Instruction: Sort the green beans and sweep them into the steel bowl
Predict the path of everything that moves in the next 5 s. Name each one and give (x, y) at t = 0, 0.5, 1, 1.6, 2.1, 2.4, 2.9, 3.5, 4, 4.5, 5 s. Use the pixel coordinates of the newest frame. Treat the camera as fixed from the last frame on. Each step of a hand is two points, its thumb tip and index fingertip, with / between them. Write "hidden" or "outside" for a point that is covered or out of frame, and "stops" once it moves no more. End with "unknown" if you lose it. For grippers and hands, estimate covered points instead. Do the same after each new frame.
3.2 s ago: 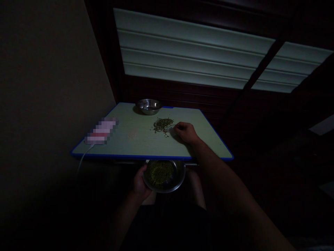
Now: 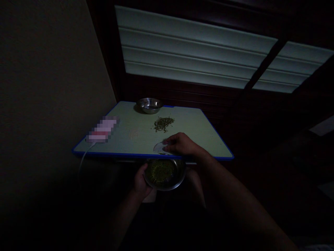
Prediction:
clear plastic scraper: (160, 147) (159, 150) (172, 123) (172, 129) (171, 128) (170, 128) (170, 129) (171, 129) (171, 129) (170, 130) (177, 130)
right hand: (164, 150)/(163, 145) (165, 154)/(163, 148) (175, 126)/(176, 124) (176, 128)/(175, 127) (176, 128)/(174, 128) (175, 128)/(173, 128) (173, 128)/(173, 129) (175, 128)/(174, 128) (174, 129)/(174, 130) (173, 128)/(172, 130) (183, 126)/(182, 126)

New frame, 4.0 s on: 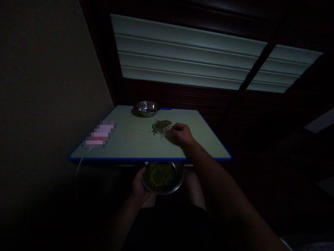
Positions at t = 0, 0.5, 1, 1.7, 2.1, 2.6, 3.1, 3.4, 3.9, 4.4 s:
clear plastic scraper: (168, 132) (167, 132) (175, 132) (174, 130) (174, 127) (167, 132) (159, 138) (158, 143) (155, 151) (155, 151)
right hand: (172, 131)/(171, 132) (170, 131)/(170, 132) (180, 128)/(179, 129) (180, 129)/(179, 130) (180, 127)/(178, 128) (170, 133)/(172, 134) (165, 138)/(168, 140) (164, 145)/(165, 144) (164, 152)/(164, 153) (164, 153)/(165, 154)

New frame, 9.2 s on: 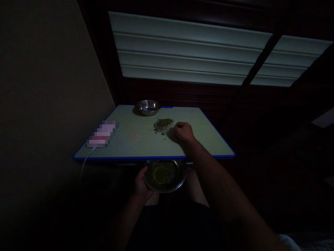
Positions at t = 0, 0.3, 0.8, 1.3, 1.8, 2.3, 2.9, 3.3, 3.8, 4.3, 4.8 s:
clear plastic scraper: (170, 130) (170, 131) (170, 131) (170, 131) (169, 131) (168, 132) (168, 132) (167, 133) (161, 141) (158, 149) (157, 146)
right hand: (175, 129)/(174, 131) (175, 129)/(174, 131) (175, 129)/(174, 132) (175, 130)/(173, 132) (174, 130)/(173, 132) (174, 130)/(173, 133) (173, 131)/(172, 133) (171, 132)/(171, 134) (168, 142)/(170, 142) (168, 149)/(168, 151) (166, 144)/(167, 146)

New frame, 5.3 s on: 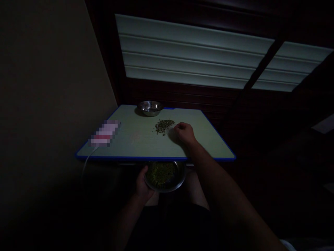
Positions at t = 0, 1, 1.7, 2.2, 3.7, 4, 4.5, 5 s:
clear plastic scraper: (171, 130) (170, 134) (169, 134) (169, 133) (169, 133) (168, 133) (164, 136) (160, 140)
right hand: (176, 129)/(175, 130) (175, 133)/(175, 134) (174, 132)/(173, 134) (172, 133)/(172, 134) (174, 132)/(173, 133) (172, 133)/(172, 134) (169, 135)/(168, 136) (166, 141)/(166, 140)

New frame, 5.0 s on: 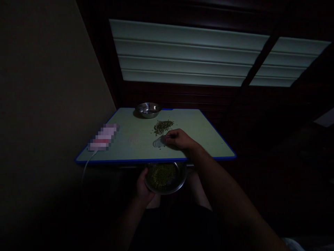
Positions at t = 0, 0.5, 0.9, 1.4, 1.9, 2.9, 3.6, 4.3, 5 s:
clear plastic scraper: (159, 142) (165, 141) (172, 144) (168, 140) (158, 148) (166, 137) (175, 129) (169, 133) (166, 137)
right hand: (165, 142)/(165, 142) (172, 140)/(172, 140) (177, 145)/(179, 145) (174, 142)/(175, 142) (166, 149)/(167, 150) (174, 138)/(176, 139) (180, 132)/(180, 131) (176, 135)/(175, 135) (172, 142)/(176, 142)

